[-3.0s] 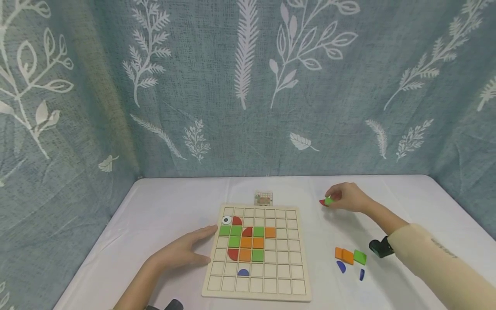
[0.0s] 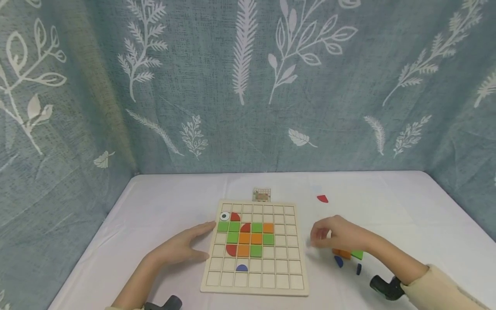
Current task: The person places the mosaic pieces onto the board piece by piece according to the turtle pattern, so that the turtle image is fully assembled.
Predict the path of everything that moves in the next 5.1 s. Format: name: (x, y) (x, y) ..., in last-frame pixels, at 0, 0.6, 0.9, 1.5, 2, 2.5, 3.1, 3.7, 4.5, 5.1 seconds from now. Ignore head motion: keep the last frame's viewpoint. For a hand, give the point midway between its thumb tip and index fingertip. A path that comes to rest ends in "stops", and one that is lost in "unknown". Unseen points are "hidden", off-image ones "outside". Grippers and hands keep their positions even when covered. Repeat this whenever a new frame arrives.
orange square tile: (346, 255) (345, 251) (345, 251) (344, 250) (346, 245) (343, 244) (307, 237) (269, 248) (267, 250) (267, 251)
right hand: (301, 242) (327, 246) (326, 248) (325, 249) (329, 243) (325, 243) (291, 237) (255, 248) (252, 251) (253, 251)

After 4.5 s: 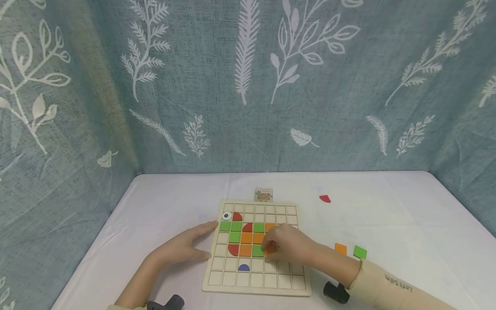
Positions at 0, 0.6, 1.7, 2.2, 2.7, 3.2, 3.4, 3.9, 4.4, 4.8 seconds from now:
right hand: (254, 251) (255, 251) (279, 235) (305, 216) (312, 197) (312, 197) (312, 197) (311, 199) stops

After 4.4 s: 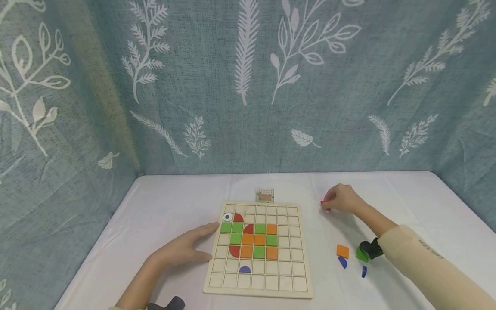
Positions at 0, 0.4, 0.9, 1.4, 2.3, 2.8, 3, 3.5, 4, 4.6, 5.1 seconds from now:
red quarter-circle tile: (323, 202) (323, 203) (332, 206) (332, 207) (312, 211) (289, 222) (287, 227) (281, 222) (282, 230) stops
right hand: (312, 204) (310, 203) (314, 201) (317, 201) (300, 207) (277, 217) (273, 222) (268, 227) (272, 225) (271, 225) (289, 228)

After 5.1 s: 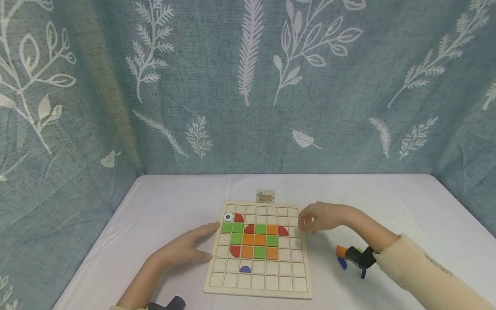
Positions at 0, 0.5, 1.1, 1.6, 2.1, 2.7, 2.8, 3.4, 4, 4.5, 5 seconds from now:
orange square tile: (341, 251) (341, 251) (344, 253) (344, 252) (342, 250) (326, 245) (316, 241) (287, 241) stops
right hand: (290, 228) (313, 237) (326, 246) (325, 253) (324, 251) (309, 242) (300, 239) (274, 238) (271, 242) stops

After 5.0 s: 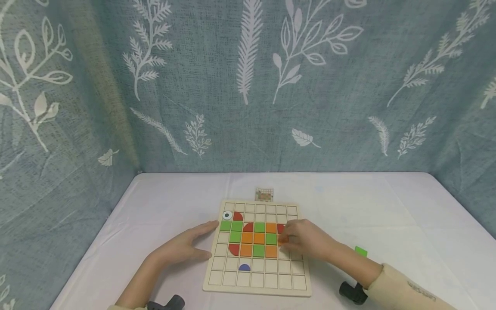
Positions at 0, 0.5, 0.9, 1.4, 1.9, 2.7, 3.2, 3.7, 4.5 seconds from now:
green square tile: (361, 251) (361, 252) (361, 252) (361, 252) (361, 253) (360, 253) (340, 250) (306, 243) (286, 251)
right hand: (270, 241) (283, 248) (313, 247) (337, 248) (339, 251) (341, 252) (320, 249) (289, 242) (271, 249)

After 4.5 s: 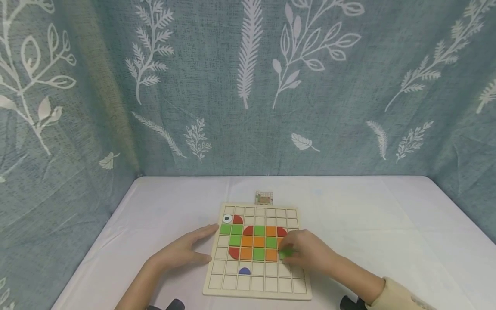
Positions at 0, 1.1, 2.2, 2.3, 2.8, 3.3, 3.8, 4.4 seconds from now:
blue semicircle tile: hidden hidden (340, 263) (341, 263) (333, 245) (299, 240) (294, 242) (295, 244)
right hand: (270, 252) (285, 248) (324, 260) (325, 260) (319, 245) (286, 240) (280, 240) (297, 244)

